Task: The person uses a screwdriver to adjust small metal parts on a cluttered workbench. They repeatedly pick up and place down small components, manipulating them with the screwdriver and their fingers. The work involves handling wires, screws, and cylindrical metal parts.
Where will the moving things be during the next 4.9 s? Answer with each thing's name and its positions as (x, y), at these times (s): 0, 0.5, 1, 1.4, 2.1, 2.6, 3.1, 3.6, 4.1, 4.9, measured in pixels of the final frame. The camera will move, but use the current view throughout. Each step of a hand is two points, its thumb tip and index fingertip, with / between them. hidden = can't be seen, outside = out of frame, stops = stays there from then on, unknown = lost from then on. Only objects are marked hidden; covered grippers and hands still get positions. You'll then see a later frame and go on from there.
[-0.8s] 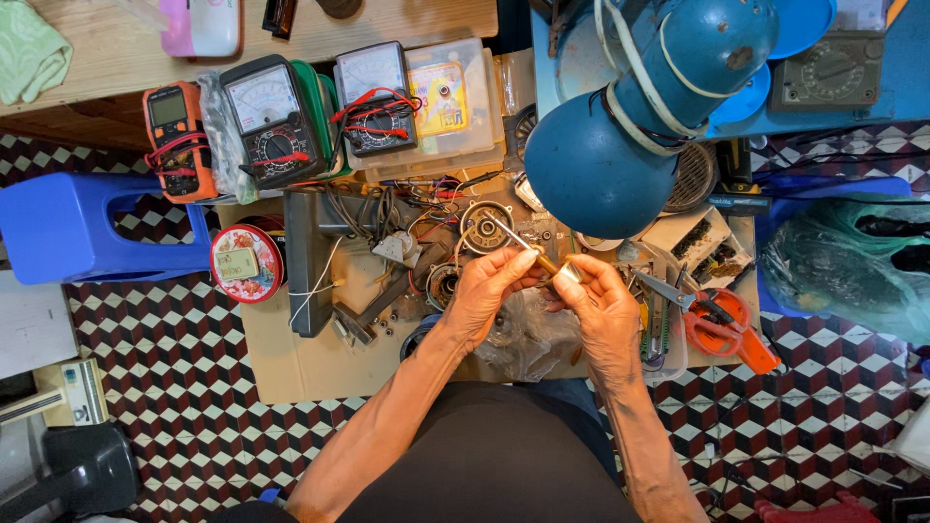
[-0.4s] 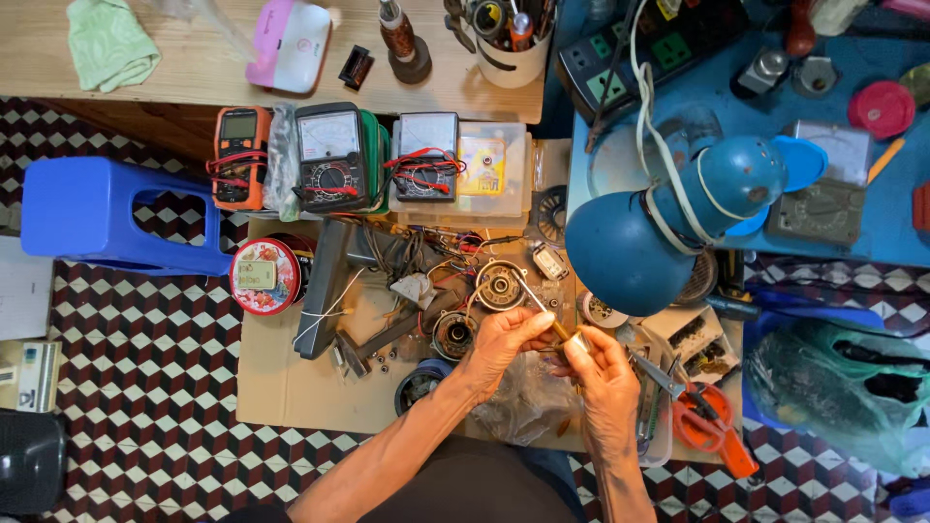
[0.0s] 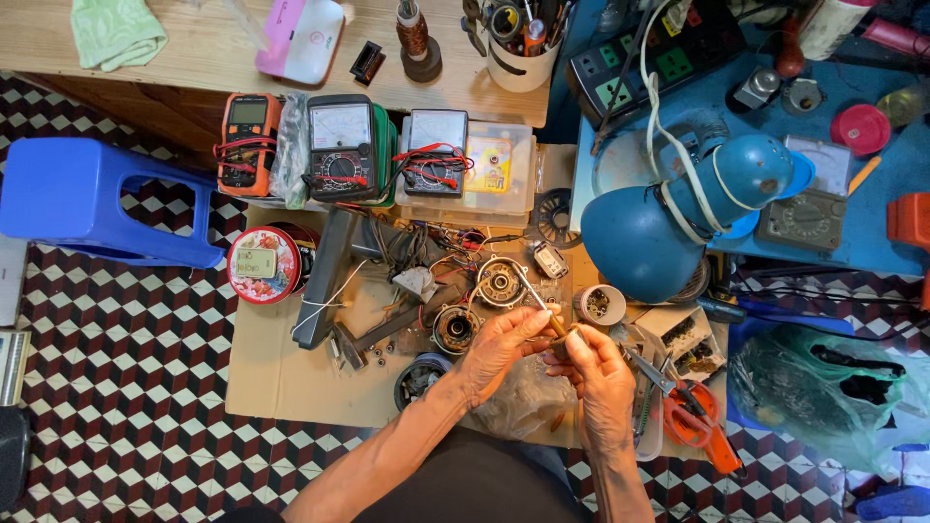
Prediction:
metal rotor with screwdriver-like shaft and brass collar: (557, 324) (535, 374) (554, 427) (608, 447) (538, 381) (542, 392) (587, 413) (611, 403) (597, 411) (597, 411)
left hand: (537, 316)/(558, 315) (526, 366)/(538, 370) (488, 354)/(501, 354) (458, 337)/(467, 326) (423, 390)/(436, 383) (511, 406)/(509, 392) (517, 415)/(512, 404) (439, 365)/(440, 352) (375, 397)/(395, 401) (392, 366)/(381, 377)
right hand: (578, 339)/(569, 324) (561, 389)/(547, 378) (579, 441)/(568, 426) (630, 467)/(606, 447) (519, 374)/(536, 365) (521, 390)/(534, 379) (563, 420)/(586, 411) (602, 410)/(629, 398) (459, 391)/(460, 378) (385, 369)/(417, 344)

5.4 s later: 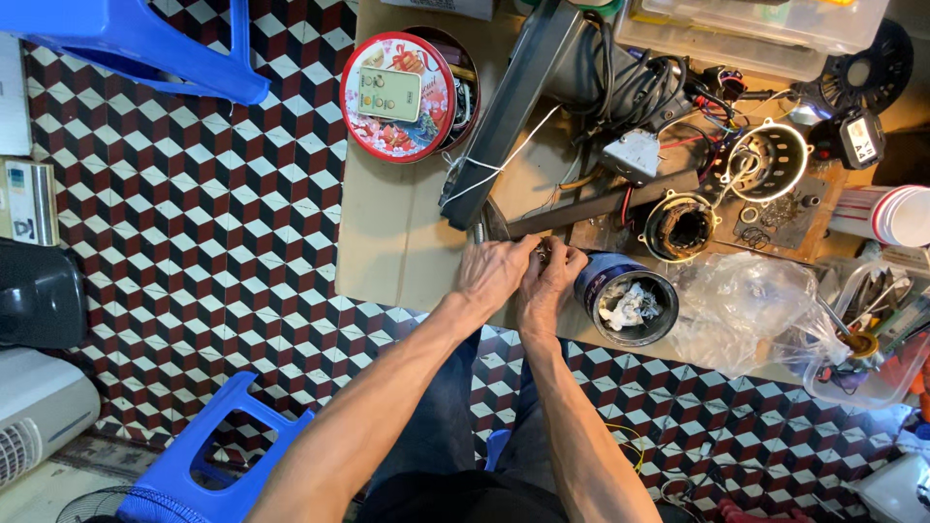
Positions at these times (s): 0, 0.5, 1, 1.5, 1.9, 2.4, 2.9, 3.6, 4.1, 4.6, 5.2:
clear crumpled plastic bag: (734, 311) (734, 311) (734, 311) (734, 311) (734, 311) (696, 303) (697, 308) (734, 324) (729, 312) (782, 330) (787, 330)
bunch of small dark metal nuts: (543, 253) (546, 256) (532, 296) (590, 337) (645, 375) hidden hidden hidden hidden hidden hidden
left hand: (527, 255)/(534, 239) (518, 247)/(522, 239) (492, 292)/(482, 287) (499, 305)/(493, 299) (618, 349)/(614, 314) (668, 274)/(657, 271) (667, 355)/(662, 323) (728, 308)/(705, 297) (700, 313)/(689, 305) (697, 354)/(689, 338) (673, 331)/(674, 326)
right hand: (536, 250)/(552, 230) (536, 255)/(550, 243) (544, 285)/(530, 279) (533, 247)/(518, 253) (642, 323)/(620, 328) (689, 259)/(676, 256) (749, 317)/(749, 311) (777, 332)/(756, 330) (731, 380)/(736, 361) (772, 340)/(763, 328) (835, 352)/(816, 339)

